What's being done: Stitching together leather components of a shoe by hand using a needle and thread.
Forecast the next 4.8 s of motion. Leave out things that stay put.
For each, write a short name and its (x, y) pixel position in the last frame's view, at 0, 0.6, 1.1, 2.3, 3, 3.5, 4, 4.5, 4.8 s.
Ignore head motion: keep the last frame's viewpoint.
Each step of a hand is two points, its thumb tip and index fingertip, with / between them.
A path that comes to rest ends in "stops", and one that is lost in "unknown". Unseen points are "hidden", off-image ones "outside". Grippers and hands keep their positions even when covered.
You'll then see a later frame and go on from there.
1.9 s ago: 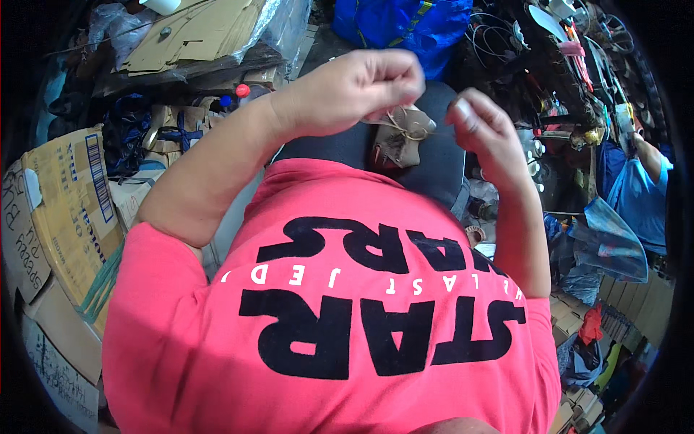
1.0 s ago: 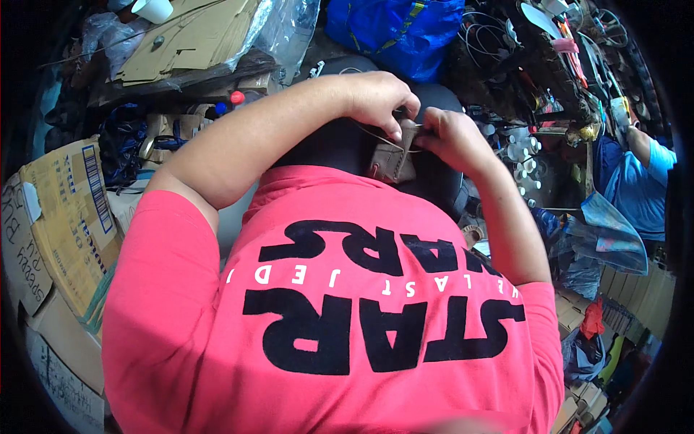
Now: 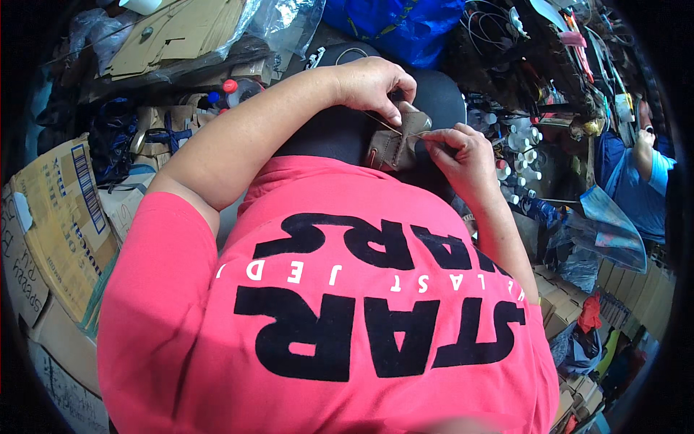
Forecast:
tan thread: (388, 127) (386, 128) (377, 131) (373, 132) (375, 136) (373, 141) (377, 139) (393, 123) (393, 123)
metal sewing needle: (416, 136) (413, 133) (404, 129) (405, 128) (402, 128) (373, 115) (339, 102) (302, 89) hidden
metal sewing needle: hidden hidden hidden (393, 125) (387, 126) (391, 122) (404, 125) (464, 147) (455, 139)
left hand: (392, 123)/(400, 104) (394, 125)/(398, 103) (362, 104)/(390, 96) (367, 114)/(388, 119) (368, 128)/(372, 124) (384, 125)/(381, 118) (373, 116)/(379, 113) (299, 92)/(303, 93) (430, 84)/(425, 99)
right hand: (431, 147)/(429, 139) (421, 142)/(419, 132) (422, 146)/(412, 132) (422, 139)/(408, 128) (410, 145)/(406, 126) (404, 135)/(410, 127) (422, 136)/(424, 131) (473, 154)/(472, 151) (478, 77)/(463, 87)

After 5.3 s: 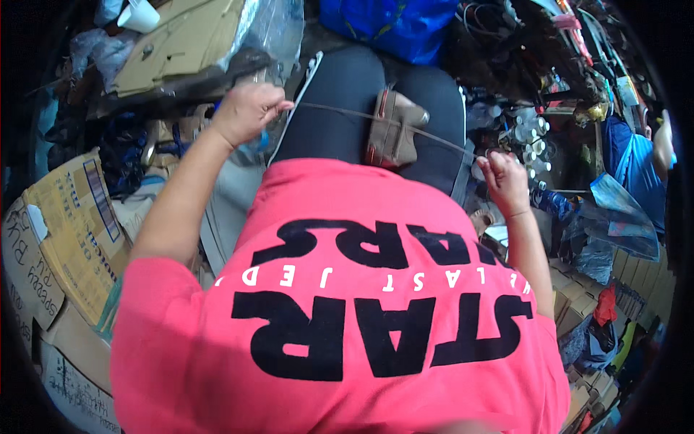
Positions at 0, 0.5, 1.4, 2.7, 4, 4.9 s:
brown leather shoe: (394, 129) (393, 143) (395, 145) (398, 141) (391, 137) (392, 141)
tan thread: (394, 123) (389, 131) (396, 135) (389, 134) (375, 146) (372, 137)
metal sewing needle: (438, 122) (419, 111) (426, 121) (420, 135) (411, 125) hidden
left hand: (288, 105)/(281, 100) (388, 121)/(407, 107) (391, 129)/(407, 109) (397, 126)/(408, 110) (375, 121)/(383, 117) (377, 121)/(390, 121)
right hand: (480, 158)/(491, 165) (426, 129)/(419, 114) (424, 131)/(424, 119) (430, 143)/(429, 134) (427, 134)/(415, 129) (422, 137)/(412, 128)

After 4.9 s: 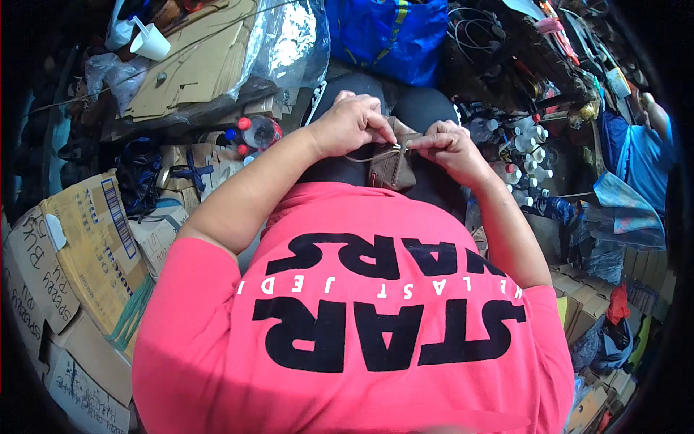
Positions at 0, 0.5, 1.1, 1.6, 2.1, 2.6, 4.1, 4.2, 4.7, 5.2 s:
tan thread: (375, 157) (376, 159) (387, 146) (395, 141) (395, 139) (426, 142) (406, 129) (405, 129) (365, 136) (386, 120)
metal sewing needle: (397, 146) (393, 141) (411, 141) (467, 148) hidden hidden (416, 140) (414, 140) (402, 144) (407, 140)
metal sewing needle: hidden hidden hidden (313, 124) hidden hidden hidden hidden hidden (393, 138)
left hand: (379, 142)/(391, 141) (385, 144)/(382, 135) (377, 138)/(377, 134) (304, 124)/(303, 124) (331, 131)/(314, 125) (344, 118)/(358, 94) (392, 138)/(400, 123) (393, 138)/(399, 123) (264, 105)/(290, 84) (376, 137)/(387, 133)
right hand: (422, 154)/(412, 146) (409, 152)/(410, 140) (421, 144)/(424, 142) (479, 150)/(476, 150) (462, 154)/(477, 164) (480, 148)/(471, 137) (421, 145)/(419, 138) (417, 145)/(418, 137) (422, 160)/(411, 146) (430, 143)/(415, 139)

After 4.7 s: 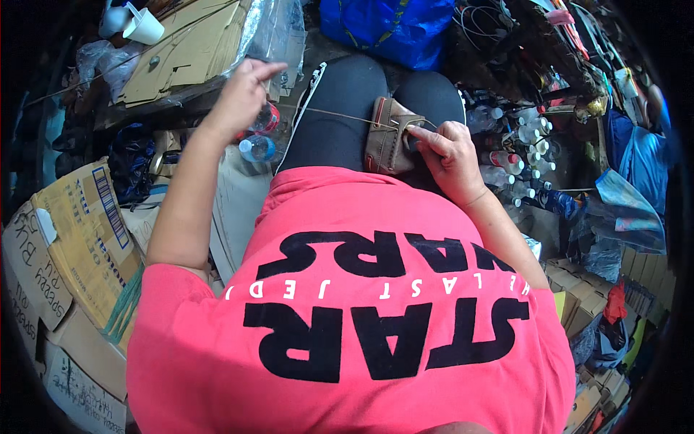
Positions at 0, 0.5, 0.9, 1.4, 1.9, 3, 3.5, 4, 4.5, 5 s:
tan thread: (365, 120) (387, 105) (389, 108) (381, 101) (398, 123) (389, 131) (399, 127) (400, 125) (412, 110) (415, 113)
metal sewing needle: (403, 129) (409, 126) (407, 126) (405, 126) (421, 128) (432, 131) (419, 127) (413, 127) hidden hidden
metal sewing needle: hidden (395, 123) (394, 124) (393, 124) hidden (399, 126) (396, 124) (394, 125) (398, 120) (410, 126)
left hand: (260, 87)/(287, 66) (377, 122)/(389, 117) (379, 123)/(391, 120) (370, 124)/(381, 121) (375, 102)/(389, 95) (384, 122)/(385, 119) (378, 122)/(385, 119) (377, 127)/(385, 121) (389, 123)/(390, 115) (382, 123)/(384, 120)
right hand: (424, 146)/(413, 132) (432, 130)/(417, 125) (428, 132)/(414, 126) (424, 134)/(412, 126) (435, 118)/(431, 109) (453, 139)/(450, 134) (442, 97)/(433, 86) (423, 136)/(419, 124) (410, 130)/(414, 123) (427, 134)/(429, 129)

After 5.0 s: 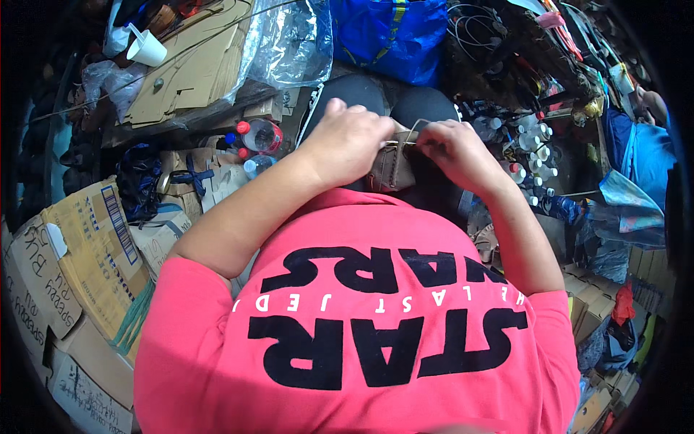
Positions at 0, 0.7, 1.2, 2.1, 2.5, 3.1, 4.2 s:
tan thread: (412, 130) (407, 136) (393, 138) (388, 159) (396, 157) (393, 157) (415, 171)
metal sewing needle: (408, 143) (446, 123) (437, 134) (422, 152) (417, 169) (417, 157) hidden
left hand: (380, 142)/(382, 139) (334, 119)/(339, 114) (315, 120)/(302, 117) (393, 155)/(402, 139) (390, 151)/(400, 137) stops
right hand: (425, 150)/(427, 145) (457, 126)/(458, 129) (465, 150)/(473, 159) (423, 158)/(419, 143) (434, 174)/(431, 169) (431, 168)/(430, 161) (414, 154)/(411, 148)

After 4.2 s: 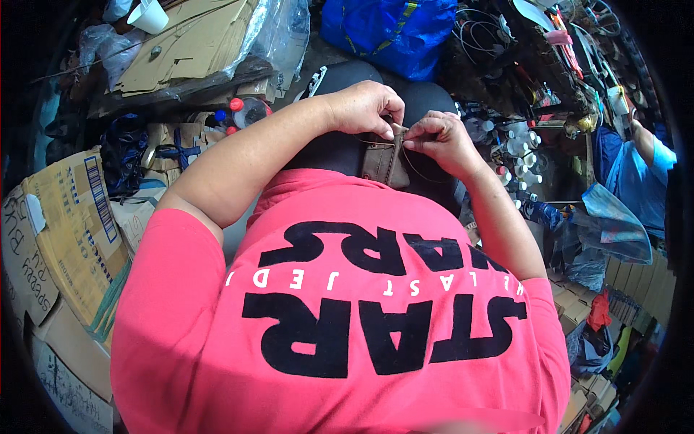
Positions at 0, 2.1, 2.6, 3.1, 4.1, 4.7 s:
tan thread: (410, 163) (349, 146) (349, 144) (349, 145) (361, 150) (360, 164)
right hand: (410, 146)/(408, 139) (411, 150)/(410, 144) (410, 151)/(410, 144) (410, 151)/(410, 143) (419, 161)/(409, 146) (417, 156)/(409, 144)

